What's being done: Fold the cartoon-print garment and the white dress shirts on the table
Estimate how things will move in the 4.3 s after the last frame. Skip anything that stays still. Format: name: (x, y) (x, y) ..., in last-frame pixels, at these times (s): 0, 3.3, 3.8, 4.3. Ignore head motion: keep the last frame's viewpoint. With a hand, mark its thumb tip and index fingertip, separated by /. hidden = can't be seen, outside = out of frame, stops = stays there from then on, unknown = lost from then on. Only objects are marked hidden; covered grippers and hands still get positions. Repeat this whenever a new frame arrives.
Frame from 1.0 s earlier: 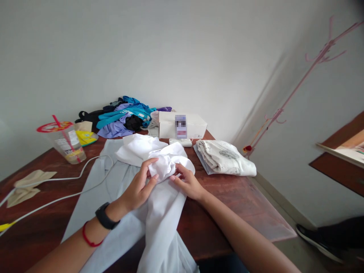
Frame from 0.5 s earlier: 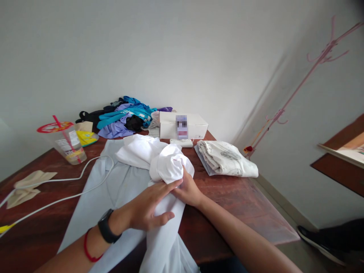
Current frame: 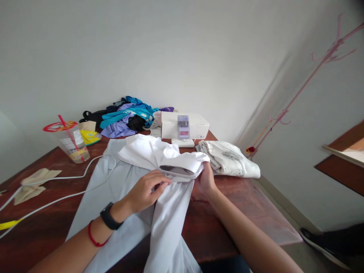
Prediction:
white long-sleeved dress shirt: (171, 193) (183, 211) hidden outside
left hand: (166, 184)/(172, 185) (181, 208)/(181, 196) unknown
right hand: (201, 155)/(189, 155) (195, 157)/(187, 165) unknown

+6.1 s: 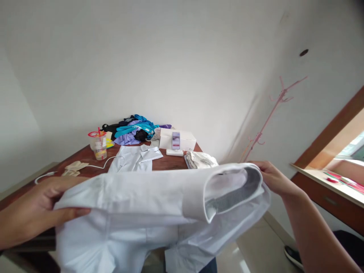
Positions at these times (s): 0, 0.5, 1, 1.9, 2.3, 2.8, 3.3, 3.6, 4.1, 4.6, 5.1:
white long-sleeved dress shirt: (159, 216) (151, 214) (157, 206) (150, 208) (153, 201) (152, 203) (152, 206) (152, 207) stops
right hand: (243, 171)/(238, 174) (265, 164)/(255, 161) (200, 149)/(199, 150) (162, 176)/(164, 163) (164, 176)/(165, 163) stops

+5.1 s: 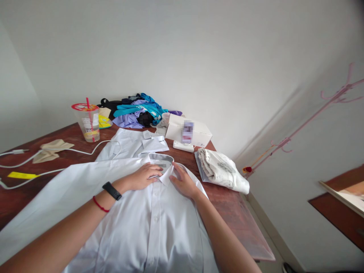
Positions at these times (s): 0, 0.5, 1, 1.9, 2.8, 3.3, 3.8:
right hand: (171, 177)/(171, 163) (171, 177)/(171, 162) (171, 177)/(171, 162) (173, 188)/(171, 171) (235, 223)/(221, 213) (232, 214)/(229, 215) (231, 243)/(215, 233)

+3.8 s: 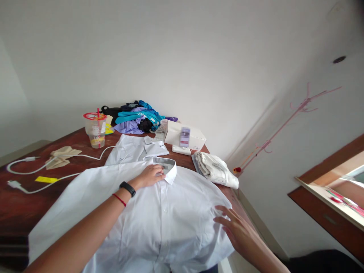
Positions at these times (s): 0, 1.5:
white long-sleeved dress shirt: (154, 220) (148, 212)
right hand: (226, 227)/(214, 221) (188, 156)/(188, 161)

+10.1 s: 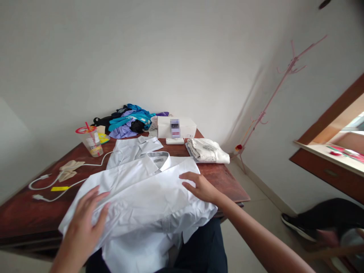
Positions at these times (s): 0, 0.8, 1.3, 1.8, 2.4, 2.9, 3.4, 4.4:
white long-sleeved dress shirt: (148, 201) (158, 196) (159, 187) (159, 186) (161, 190) (156, 199) (158, 203) (158, 203)
right hand: (183, 184)/(178, 179) (180, 168)/(180, 159) (176, 162)/(176, 155) (178, 161)/(176, 156) (180, 159)/(177, 161) (179, 161)/(178, 166) stops

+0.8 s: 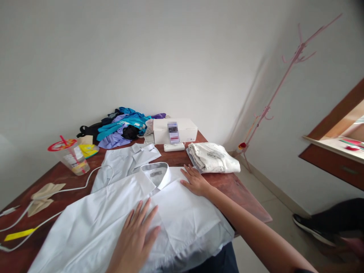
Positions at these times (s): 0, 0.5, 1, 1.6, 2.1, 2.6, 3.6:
white long-sleeved dress shirt: (156, 224) (157, 211) (157, 211) (161, 218) (155, 228) (157, 233) (157, 233)
left hand: (156, 229)/(159, 207) (156, 227)/(158, 206) (157, 228)/(160, 205) (153, 227)/(157, 207) (107, 235)/(107, 216) (107, 235)/(106, 216) (113, 235)/(109, 217)
right hand: (182, 181)/(182, 170) (176, 174)/(177, 165) (179, 173)/(176, 166) (181, 173)/(177, 174) (180, 175)/(180, 180) (180, 173)/(179, 176) (180, 177)/(179, 177)

